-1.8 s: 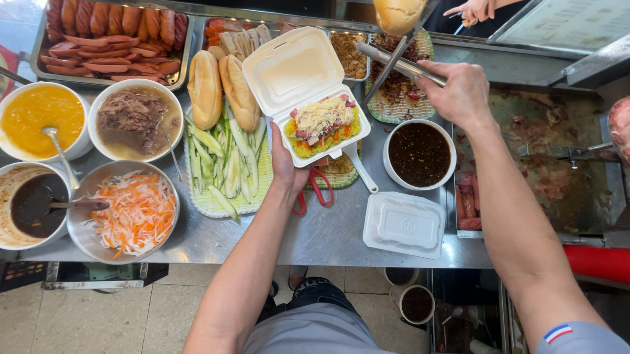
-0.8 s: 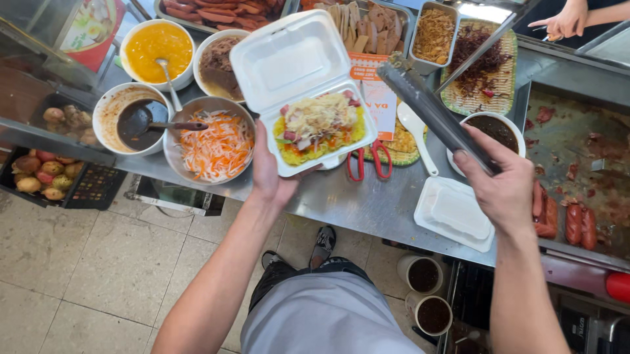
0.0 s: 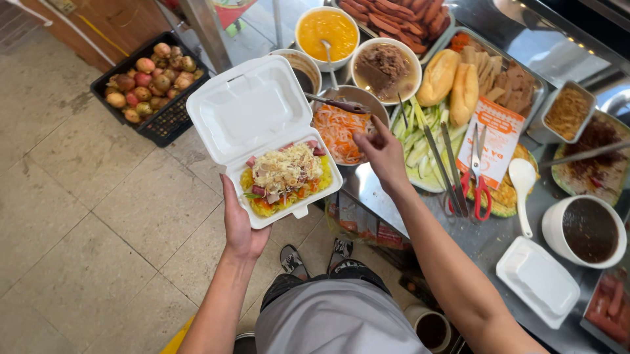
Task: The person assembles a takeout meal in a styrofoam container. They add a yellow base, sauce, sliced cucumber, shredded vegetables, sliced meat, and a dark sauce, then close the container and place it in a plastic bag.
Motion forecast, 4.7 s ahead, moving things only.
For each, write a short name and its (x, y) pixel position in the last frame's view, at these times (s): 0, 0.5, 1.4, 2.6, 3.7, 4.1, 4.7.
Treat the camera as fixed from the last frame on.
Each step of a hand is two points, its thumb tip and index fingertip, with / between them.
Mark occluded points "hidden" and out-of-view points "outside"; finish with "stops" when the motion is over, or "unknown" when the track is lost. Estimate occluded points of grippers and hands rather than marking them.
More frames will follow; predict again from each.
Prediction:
white styrofoam clamshell container: (266, 141) (244, 140) (227, 137) (208, 146) (406, 212) (587, 292) outside
ladle with brown handle: (330, 102) (325, 79) (348, 93) (349, 127) (309, 130) stops
left hand: (224, 176)/(252, 153) (224, 183)/(242, 156) (215, 183)/(231, 150) (182, 201)/(203, 160) (360, 158)/(397, 172) (522, 234)/(552, 246) outside
right hand: (361, 137)/(370, 120) (354, 83)/(351, 74) (415, 75)/(403, 80) (449, 148)/(438, 132) (443, 173)/(427, 163) (620, 311)/(596, 269) outside

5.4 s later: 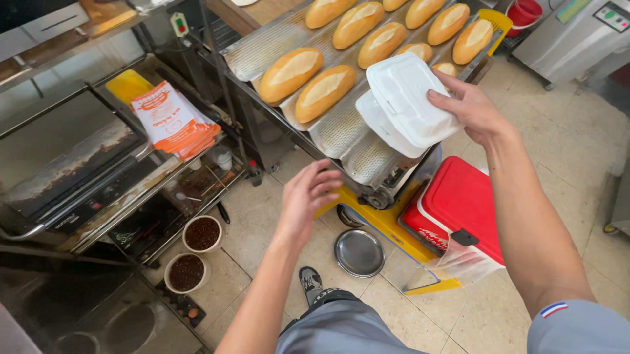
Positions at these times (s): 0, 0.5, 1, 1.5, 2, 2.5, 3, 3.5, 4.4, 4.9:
white styrofoam clamshell container: (413, 99) (414, 80) (393, 144) hidden hidden hidden hidden hidden hidden hidden
left hand: (313, 167)/(326, 163) (404, 108)/(356, 107) (248, 167)/(259, 162) outside outside outside unknown
right hand: (427, 93)/(426, 70) (428, 78)/(423, 52) (208, 130)/(182, 112) outside outside outside outside outside outside unknown

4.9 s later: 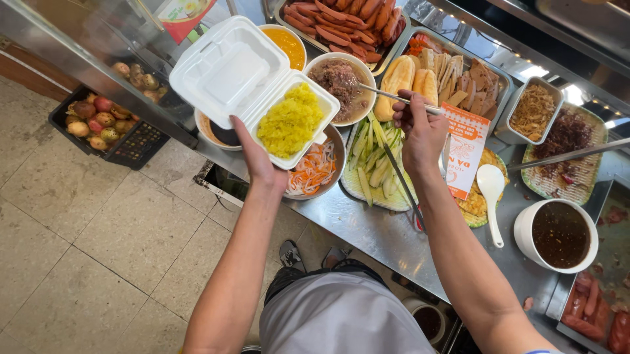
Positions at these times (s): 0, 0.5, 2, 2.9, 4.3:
white styrofoam clamshell container: (256, 96) (278, 62) (245, 108) (292, 80) outside
metal spoon: (392, 96) (337, 148) (367, 110) (375, 106) hidden
left hand: (233, 119)/(259, 100) (253, 94)/(283, 73) (216, 137)/(245, 115) (258, 112)/(288, 89) (604, 284)/(619, 283)
right hand: (417, 95)/(401, 92) (352, 190)/(345, 175) (384, 111)/(378, 109) (428, 125)/(420, 118) outside

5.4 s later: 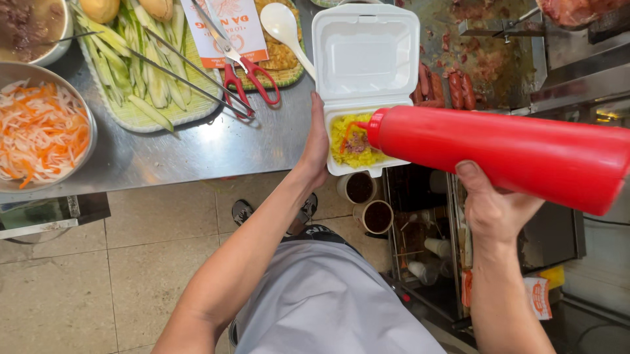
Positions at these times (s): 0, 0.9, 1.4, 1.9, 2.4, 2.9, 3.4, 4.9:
white styrofoam clamshell container: (366, 96) (381, 89) (430, 59) (291, 84) (110, 149) (272, 125) (261, 109) (261, 109)
red squeeze bottle: (497, 149) (562, 174) (518, 134) (499, 134) stops
red-handled scissors: (234, 59) (234, 59) (234, 59) (218, 66) (202, 72) (315, 84) (252, 95) (178, 162)
cucumber slice: (151, 113) (151, 113) (151, 113) (151, 113) (151, 113) (151, 113) (151, 113) (128, 121)
left hand: (314, 96)/(356, 97) (335, 81)/(379, 87) (412, 52)/(443, 64) (255, 102)/(291, 90) (26, 196)/(88, 154) (205, 135)/(238, 145) (163, 151)/(168, 159) (114, 130)/(107, 120)
right hand: (457, 169)/(503, 141) (585, 176)/(619, 157) (562, 143)/(513, 131) (439, 111)/(425, 108) (216, 119)/(221, 71) (293, 117)/(308, 95) (243, 130)/(252, 98) (181, 180)/(185, 178)

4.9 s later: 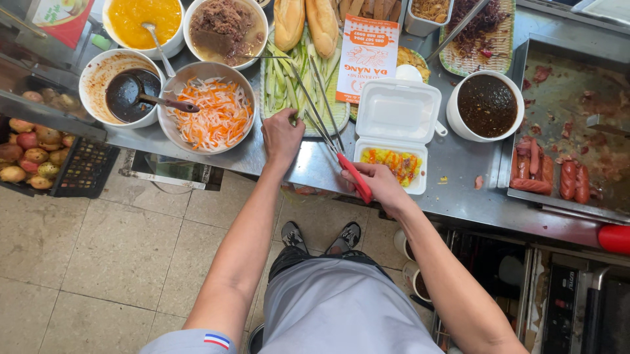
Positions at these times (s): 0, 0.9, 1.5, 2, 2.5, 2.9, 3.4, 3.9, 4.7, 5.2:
white styrofoam clamshell container: (395, 139) (395, 139) (395, 139) (395, 139) (395, 139) (395, 139) (383, 117) (278, 107) (269, 115) (207, 96)
red-handled scissors: (341, 157) (376, 186) (432, 214) (425, 209) (424, 217) (447, 141) (434, 123) (400, 157) (388, 163) (387, 173)
cucumber slice: (295, 113) (327, 114) (408, 164) (409, 164) (410, 168) (397, 155) (393, 153) (304, 148) (302, 152) (230, 142)
left hand: (298, 118)/(295, 109) (313, 126)/(311, 120) (393, 161)/(391, 160) (393, 161)/(390, 161) (398, 164)/(387, 159) (373, 150)/(361, 158) (355, 144)/(369, 140) (260, 159)/(284, 133) (253, 164)/(276, 134) (175, 155)/(205, 124)
right hand: (344, 173)/(339, 172) (393, 191)/(370, 196) (454, 229)/(430, 227) (447, 220)/(423, 221) (444, 228)/(423, 227) (436, 159)/(450, 149) (435, 133)/(432, 121) (418, 184)/(419, 155) (412, 172)/(410, 160) (312, 142)/(326, 120)

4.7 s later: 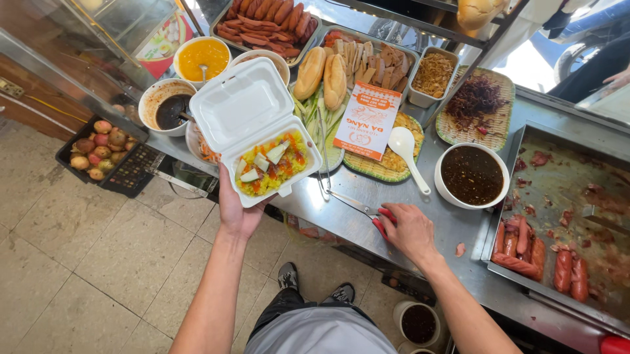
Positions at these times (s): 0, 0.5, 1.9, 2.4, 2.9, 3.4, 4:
white styrofoam clamshell container: (256, 134) (200, 105) (234, 60) (141, 69) (130, 119) (152, 96) (146, 71)
metal tongs: (323, 157) (302, 142) (303, 57) (257, 118) (236, 114) (212, 100) (276, 51)
cucumber slice: (263, 162) (205, 139) (231, 79) (141, 86) (130, 142) (140, 129) (136, 106)
pale pork roll slice: hidden hidden (226, 84) (140, 94) (129, 148) (154, 123) (147, 104)
bunch of shredded carrot and radish: hidden hidden hidden hidden (182, 113) (124, 103) (161, 90)
left hand: (219, 163)/(251, 146) (160, 139)/(195, 124) (192, 71)/(222, 64) (102, 87)/(133, 74) (90, 143)/(120, 128) (111, 124)/(138, 107) (110, 101)/(140, 86)
right hand: (381, 218)/(381, 206) (294, 169)/(313, 155) (308, 65)/(310, 46) (254, 114)/(256, 101) (231, 114)/(231, 104) (204, 94)/(204, 77) (266, 63)/(277, 46)

